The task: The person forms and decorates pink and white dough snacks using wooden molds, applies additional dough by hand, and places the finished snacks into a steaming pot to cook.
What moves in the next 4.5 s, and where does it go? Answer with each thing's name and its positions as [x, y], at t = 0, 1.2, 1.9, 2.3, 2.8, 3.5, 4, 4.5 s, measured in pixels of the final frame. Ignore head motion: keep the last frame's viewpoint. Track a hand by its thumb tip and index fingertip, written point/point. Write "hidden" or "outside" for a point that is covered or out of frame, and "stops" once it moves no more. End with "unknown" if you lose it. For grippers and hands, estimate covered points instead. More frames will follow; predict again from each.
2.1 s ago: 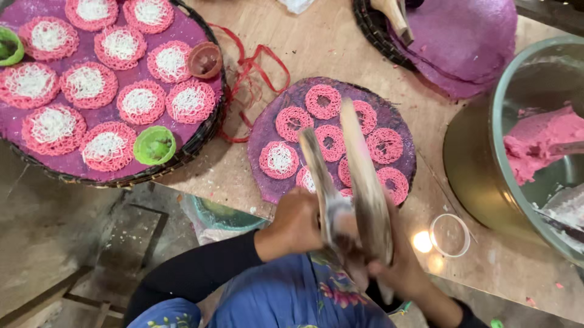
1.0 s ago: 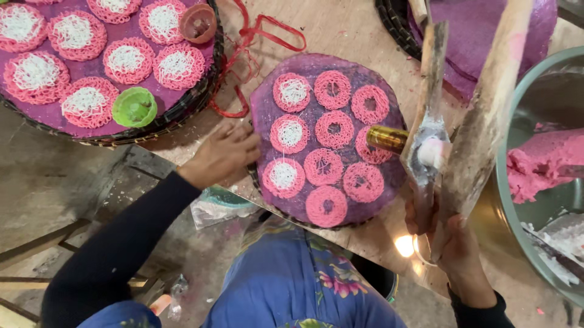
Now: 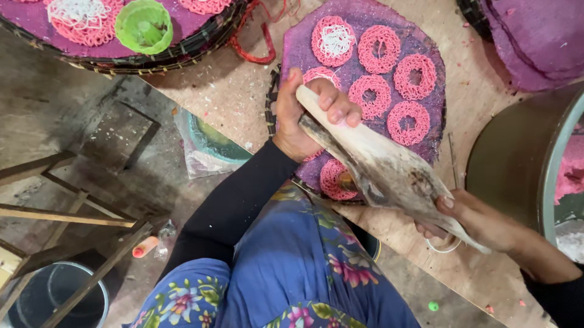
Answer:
wooden press half with brass cylinder: [363, 180] [358, 143] [343, 128] [438, 129] [482, 145] [400, 141] [339, 136] [331, 136]
wooden press half with white plunger: [397, 171] [391, 130] [377, 117] [496, 122] [545, 142] [435, 128] [365, 115] [353, 116]
woven tray with purple liner and ten snacks: [360, 102] [360, 102] [360, 102] [360, 102] [352, 101] [375, 122] [370, 120] [370, 120]
left hand: [290, 66]/[318, 108] [284, 25]/[306, 71] [260, 10]/[296, 51] [366, 150]/[356, 142] [348, 212]/[364, 199] [305, 113]/[301, 67] [199, 17]/[256, 70] [207, 34]/[244, 77]
right hand: [443, 198]/[424, 222] [440, 149]/[432, 175] [417, 138]/[420, 156] [523, 186]/[471, 174] [516, 187]/[505, 170] [487, 176]/[438, 184] [420, 125]/[407, 148] [395, 121]/[404, 144]

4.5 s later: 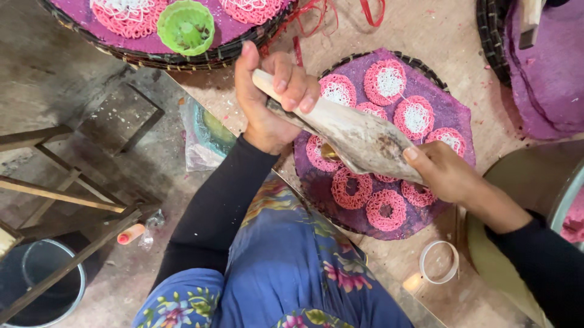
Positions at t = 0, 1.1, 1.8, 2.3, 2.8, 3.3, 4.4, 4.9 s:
wooden press half with brass cylinder: [345, 157] [360, 191] [325, 183] [382, 217] [375, 215] [400, 318] hidden hidden
wooden press half with white plunger: [370, 141] [385, 183] [382, 181] [479, 245] outside [442, 207] hidden hidden
left hand: [243, 45]/[273, 91] [292, 95]/[307, 132] [386, 222]/[414, 163] [391, 229]/[411, 204] [350, 231]/[358, 217] [431, 262]/[465, 225] unknown
right hand: [407, 151]/[411, 173] [419, 192]/[424, 215] [448, 206]/[422, 196] [544, 142]/[561, 99] [524, 307]/outside outside outside/[578, 319] [519, 318]/[527, 325]

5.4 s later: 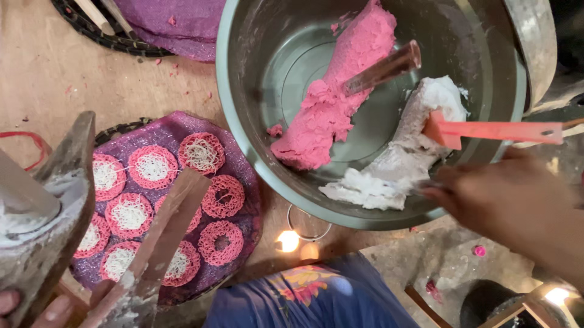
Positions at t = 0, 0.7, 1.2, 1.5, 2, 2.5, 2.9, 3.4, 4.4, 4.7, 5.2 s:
wooden press half with brass cylinder: [137, 287] outside [160, 297] [142, 290] outside outside outside outside [187, 246] [209, 171] [183, 186]
wooden press half with white plunger: [41, 228] [49, 251] [33, 253] outside outside [7, 262] outside [254, 236] [233, 212] [264, 172] [222, 167]
woven tray with purple liner and ten snacks: [164, 208] [164, 208] [164, 208] [164, 208] [164, 208] [164, 208] [164, 208] [164, 208] [164, 208] [182, 189] [197, 184]
wooden-handled dough knife: [443, 185] [418, 220] [253, 323] outside [244, 253] [458, 180] [455, 187] hidden hidden hidden hidden
left hand: [125, 284]/[54, 305] [130, 275]/[28, 304] [162, 258]/[131, 260] [121, 251]/[100, 249] [10, 285]/outside outside outside [71, 265]/[52, 241] [194, 272]/[171, 262] [233, 280]/[226, 269] [173, 295]/[184, 275]
right hand: [428, 195]/[448, 188] [431, 224]/[451, 212] [308, 276]/[310, 245] [277, 299]/[251, 282] [284, 244]/[288, 232] [452, 189]/[453, 175] [321, 187]/[333, 159] [258, 275]/[232, 193] [263, 289]/[232, 250] [267, 255]/[232, 196] [237, 262]/[216, 205]

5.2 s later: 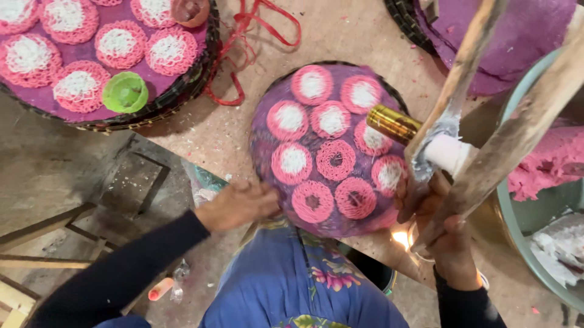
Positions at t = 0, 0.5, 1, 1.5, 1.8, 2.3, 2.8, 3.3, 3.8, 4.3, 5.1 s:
wooden press half with brass cylinder: [433, 141] [344, 152] [307, 163] [298, 171] [293, 163] [355, 150] [348, 153] [340, 154] [335, 188] [333, 189] outside
wooden press half with white plunger: [502, 150] [377, 131] [308, 142] [298, 152] [295, 150] [361, 129] [356, 132] [346, 132] [355, 181] [349, 180] outside
left hand: [258, 210]/[276, 204] [226, 98]/[256, 38] [191, 72]/[237, 98] [199, 90]/[234, 118] [191, 82]/[228, 112] [253, 42]/[285, 76] [264, 63]/[287, 90] [232, 66]/[270, 93] [259, 113]/[284, 141] [254, 111]/[279, 138] [275, 213]/[277, 209]
right hand: [459, 221]/[413, 173] [413, 203]/[393, 180] [393, 172]/[377, 170] [369, 183]/[367, 187] [368, 181]/[379, 186] [433, 148]/[415, 160] [404, 144]/[405, 171] [404, 149]/[397, 160] [405, 187]/[412, 208] [394, 187]/[406, 202] [425, 21]/[472, 16]

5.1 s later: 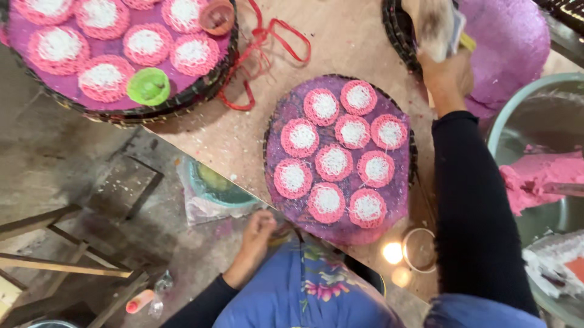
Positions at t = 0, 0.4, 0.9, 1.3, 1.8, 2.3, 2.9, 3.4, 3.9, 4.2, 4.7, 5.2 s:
wooden press half with brass cylinder: [454, 32] [457, 58] [455, 63] [455, 63] [455, 63] hidden hidden hidden hidden hidden hidden hidden
wooden press half with white plunger: [432, 23] [444, 42] [436, 52] stops
woven tray with purple liner and ten snacks: [338, 159] [338, 159] [337, 162] [334, 165] [346, 130] outside outside outside stops
red string handle: [260, 41] [260, 41] [260, 41] [260, 41] [260, 41] [260, 41] [260, 41] [260, 41] [281, 2] [301, 30] [299, 23] [290, 22]
white string handle: hidden hidden hidden hidden hidden hidden hidden hidden hidden [72, 103] [46, 86] [64, 76]
left hand: [272, 219]/[274, 215] [294, 227]/[292, 240] [288, 221]/[293, 218] [276, 217]/[280, 204] [257, 177]/[267, 178] [59, 28]/[84, 48] [17, 50]/[28, 63] [68, 87]/[95, 82] [56, 58]/[75, 52] [51, 91]/[60, 93] [18, 97]/[23, 110] [83, 76]/[46, 50]
right hand: [419, 52]/[459, 51] [408, 76]/[415, 75] [395, 102]/[398, 100] [396, 122]/[393, 116] [440, 107]/[431, 103] outside outside [297, 70]/[288, 83] [335, 8]/outside [328, 50]/[341, 70] [299, 71]/[311, 78] [314, 66]/[329, 60]

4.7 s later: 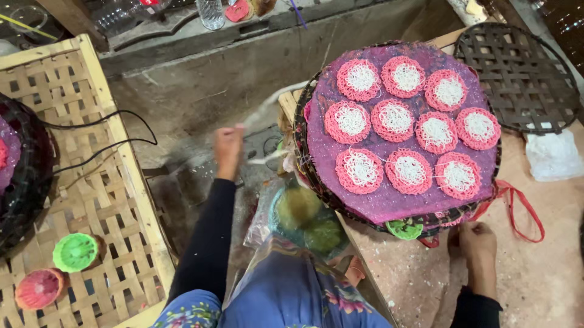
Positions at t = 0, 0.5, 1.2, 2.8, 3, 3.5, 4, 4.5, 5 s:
woven tray with purple liner and ten snacks: [403, 135] [403, 135] [403, 135] outside hidden outside outside hidden outside
stack of woven trays with snacks: [401, 223] [401, 223] [401, 223] outside outside outside outside outside outside
white string handle: [260, 118] [273, 114] [228, 61] outside outside outside outside outside hidden
small green plastic cup: [404, 229] [404, 229] [404, 229] outside outside outside outside outside outside
left hand: [241, 120]/[230, 124] [287, 122]/[274, 90] [203, 56]/[208, 64] outside outside outside outside unknown
right hand: [461, 216]/[465, 223] [485, 226]/[503, 229] [523, 196]/[521, 202] unknown

